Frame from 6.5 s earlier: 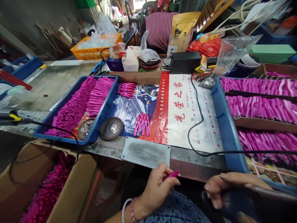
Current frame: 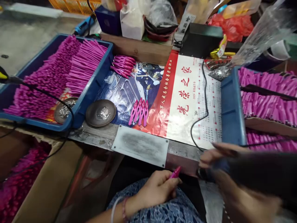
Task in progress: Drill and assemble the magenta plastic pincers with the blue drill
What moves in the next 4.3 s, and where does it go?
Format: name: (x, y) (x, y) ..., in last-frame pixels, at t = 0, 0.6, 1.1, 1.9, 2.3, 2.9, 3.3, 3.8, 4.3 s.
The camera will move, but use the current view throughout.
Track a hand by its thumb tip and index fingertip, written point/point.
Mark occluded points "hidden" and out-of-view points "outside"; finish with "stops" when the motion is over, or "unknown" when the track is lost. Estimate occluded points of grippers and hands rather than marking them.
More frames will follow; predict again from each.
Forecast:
magenta plastic pincers: (174, 175) (160, 158) (162, 167) (158, 170) (158, 169) (155, 171) (149, 162) (146, 161) (152, 165)
blue and black corded drill: (251, 170) (181, 133) (185, 136) stops
left hand: (180, 178)/(179, 188) (166, 156)/(163, 158) (165, 163)/(159, 178) (160, 165)/(152, 180) (160, 164)/(155, 178) (156, 167)/(149, 181) (151, 158)/(154, 161) (152, 163)/(155, 159) (149, 173)/(158, 164)
right hand: (209, 158)/(206, 152) (172, 132)/(178, 128) (155, 177)/(160, 187) (151, 181)/(157, 190) (149, 179)/(156, 189) (148, 185)/(155, 193) (147, 171)/(148, 182) (159, 156)/(156, 162) (164, 158)/(162, 163)

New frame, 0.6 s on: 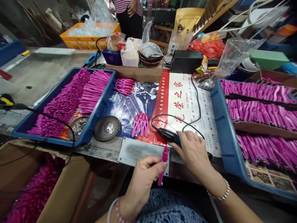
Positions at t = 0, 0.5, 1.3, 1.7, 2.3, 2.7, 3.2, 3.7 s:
magenta plastic pincers: (163, 165) (166, 175) (163, 177) (163, 176) (160, 179) (154, 169) (151, 168) (157, 172)
left hand: (168, 162)/(166, 165) (169, 170)/(165, 185) (164, 172)/(158, 188) (164, 171)/(161, 186) (161, 174)/(156, 189) (155, 165)/(158, 168) (156, 169)/(159, 166) (154, 179)/(161, 170)
right hand: (173, 140)/(178, 136) (160, 183)/(167, 195) (158, 189)/(164, 199) (155, 186)/(163, 197) (155, 192)/(162, 201) (152, 178)/(155, 190) (162, 163)/(160, 169) (166, 164)/(166, 170)

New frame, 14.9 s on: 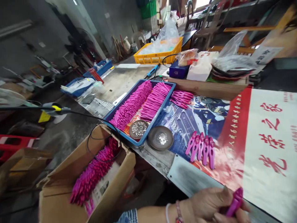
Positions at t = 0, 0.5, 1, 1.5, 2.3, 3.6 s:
magenta plastic pincers: (233, 206) (241, 205) (243, 207) (268, 201) (287, 191) (254, 215)
left hand: (232, 188)/(240, 216) (238, 197)/(238, 204) (245, 190)/(243, 200) (293, 204)/(266, 198) outside/(293, 195) (268, 198)/(255, 206)

